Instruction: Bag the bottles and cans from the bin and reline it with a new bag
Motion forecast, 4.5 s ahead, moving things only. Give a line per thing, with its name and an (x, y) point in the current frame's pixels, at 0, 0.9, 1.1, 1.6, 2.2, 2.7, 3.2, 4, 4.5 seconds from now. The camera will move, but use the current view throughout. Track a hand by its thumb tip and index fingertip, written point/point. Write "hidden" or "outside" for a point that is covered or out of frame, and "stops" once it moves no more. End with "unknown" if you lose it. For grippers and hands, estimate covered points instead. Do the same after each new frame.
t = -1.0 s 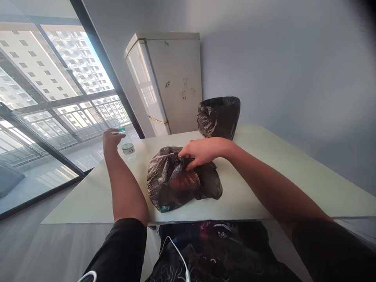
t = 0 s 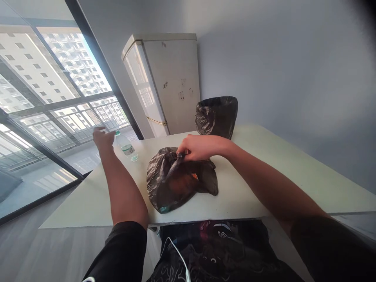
orange soda can: (188, 181) (191, 180) (192, 182) (182, 131) (176, 134) (164, 134) (162, 131) (162, 133) (142, 127)
right hand: (183, 160)/(184, 164) (198, 184)/(192, 177) (198, 188)/(192, 183) (191, 137)/(183, 112) (172, 133)/(170, 107) (177, 127)/(176, 110) (170, 141)/(165, 113) (169, 142)/(165, 116) (173, 140)/(167, 113)

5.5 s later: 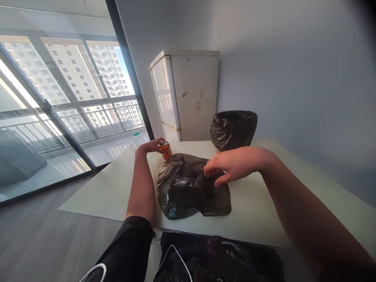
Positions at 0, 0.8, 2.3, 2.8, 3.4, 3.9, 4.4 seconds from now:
clear plastic bottle with teal cap: (176, 205) (176, 205) hidden (195, 178) (212, 132) (217, 127) (211, 127)
loose black plastic bag: (191, 187) hidden (203, 191) (197, 194) (202, 176) (204, 214) (204, 214)
left hand: (164, 153)/(166, 144) (167, 145)/(165, 132) (181, 140)/(184, 144) (172, 138)/(174, 140) (172, 140)/(176, 137) (169, 134)/(171, 119) (170, 134)/(170, 117)

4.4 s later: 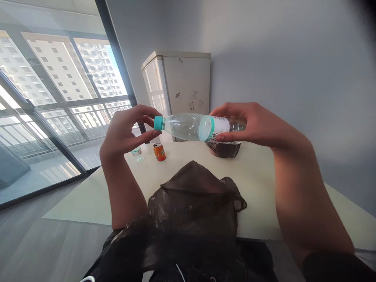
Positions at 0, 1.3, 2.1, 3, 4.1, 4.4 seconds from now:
clear plastic bottle with teal cap: (200, 128) (199, 127) (200, 128) (199, 130) (195, 145) (188, 136)
left hand: (161, 135)/(161, 117) (162, 128)/(161, 122) (161, 131)/(160, 119) (161, 135)/(158, 123) (155, 153)/(150, 133) (148, 132)/(145, 113)
right hand: (215, 138)/(210, 122) (213, 137)/(208, 120) (213, 138)/(210, 122) (216, 139)/(209, 123) (212, 130)/(202, 143) (208, 127)/(195, 139)

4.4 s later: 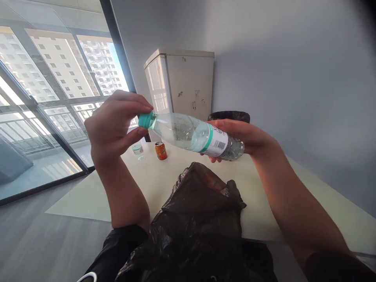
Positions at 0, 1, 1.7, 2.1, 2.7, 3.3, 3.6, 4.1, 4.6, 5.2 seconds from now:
clear plastic bottle with teal cap: (192, 136) (116, 149) (119, 159) (112, 160) (111, 161) (124, 160) stops
loose black plastic bag: (197, 211) (197, 211) (197, 211) (197, 211) (197, 211) (197, 218) (196, 217) (200, 187) (202, 194) (192, 185)
left hand: (152, 131)/(150, 112) (125, 127)/(117, 122) (127, 145)/(116, 144) (120, 145)/(110, 146) (120, 146)/(109, 145) (111, 144)/(104, 139) (113, 117)/(111, 114) (197, 156)/(210, 147) (194, 168)/(197, 175) (161, 155)/(164, 155)
right hand: (213, 127)/(199, 139) (201, 147)/(191, 139) (203, 155)/(193, 147) (200, 158)/(192, 151) (201, 159)/(192, 153) (212, 215)/(186, 183) (198, 174)/(187, 176) (206, 130)/(202, 128) (206, 133)/(201, 126) (208, 183)/(209, 181)

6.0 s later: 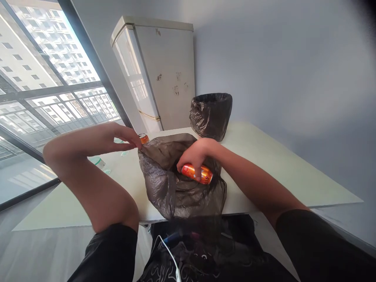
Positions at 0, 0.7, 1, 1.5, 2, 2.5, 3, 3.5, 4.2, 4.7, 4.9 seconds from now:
orange soda can: (197, 173) (182, 130) (172, 116) (149, 132) (129, 146) (129, 158) (135, 159) (134, 158) (129, 158) stops
loose black plastic bag: (181, 182) (188, 190) (188, 190) (188, 190) (188, 190) (188, 190) (188, 190) (188, 190) (190, 193) (194, 190) (174, 170)
left hand: (138, 149)/(143, 147) (136, 133)/(140, 118) (147, 139)/(151, 102) (159, 147)/(177, 121) (131, 147)/(137, 133) (131, 154)/(132, 149) (133, 155)/(130, 150) (133, 154)/(131, 150) (153, 139)/(154, 133) (159, 129)/(162, 122) (160, 117)/(162, 110)
right hand: (201, 181)/(182, 175) (188, 138)/(168, 102) (175, 104)/(167, 105) (164, 112)/(159, 128) (174, 127)/(174, 119) (176, 132)/(175, 126) (173, 133)/(179, 133) (188, 162)/(182, 151) (183, 151)/(180, 155) (183, 150)/(177, 153) (184, 116)/(168, 117)

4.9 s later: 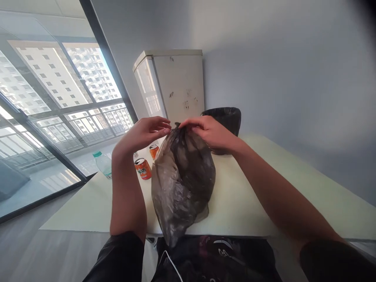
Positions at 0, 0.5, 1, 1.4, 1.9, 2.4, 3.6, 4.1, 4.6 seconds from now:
loose black plastic bag: (182, 182) (175, 182) (174, 194) (186, 200) (187, 193) (192, 192) (276, 89) (273, 98) (268, 101)
left hand: (171, 133)/(173, 126) (175, 131)/(176, 129) (182, 136)/(180, 129) (205, 149)/(201, 122) (199, 139)/(188, 148) (199, 144)/(194, 148) (185, 147)/(176, 151) (170, 152)/(155, 159) (172, 153)/(157, 162)
right hand: (193, 132)/(178, 133) (185, 124)/(186, 119) (188, 131)/(184, 131) (188, 132)/(185, 135) (185, 140)/(180, 104) (193, 111)/(171, 122) (306, 16)/(273, 93) (349, 7)/(291, 80) (293, 46)/(288, 83)

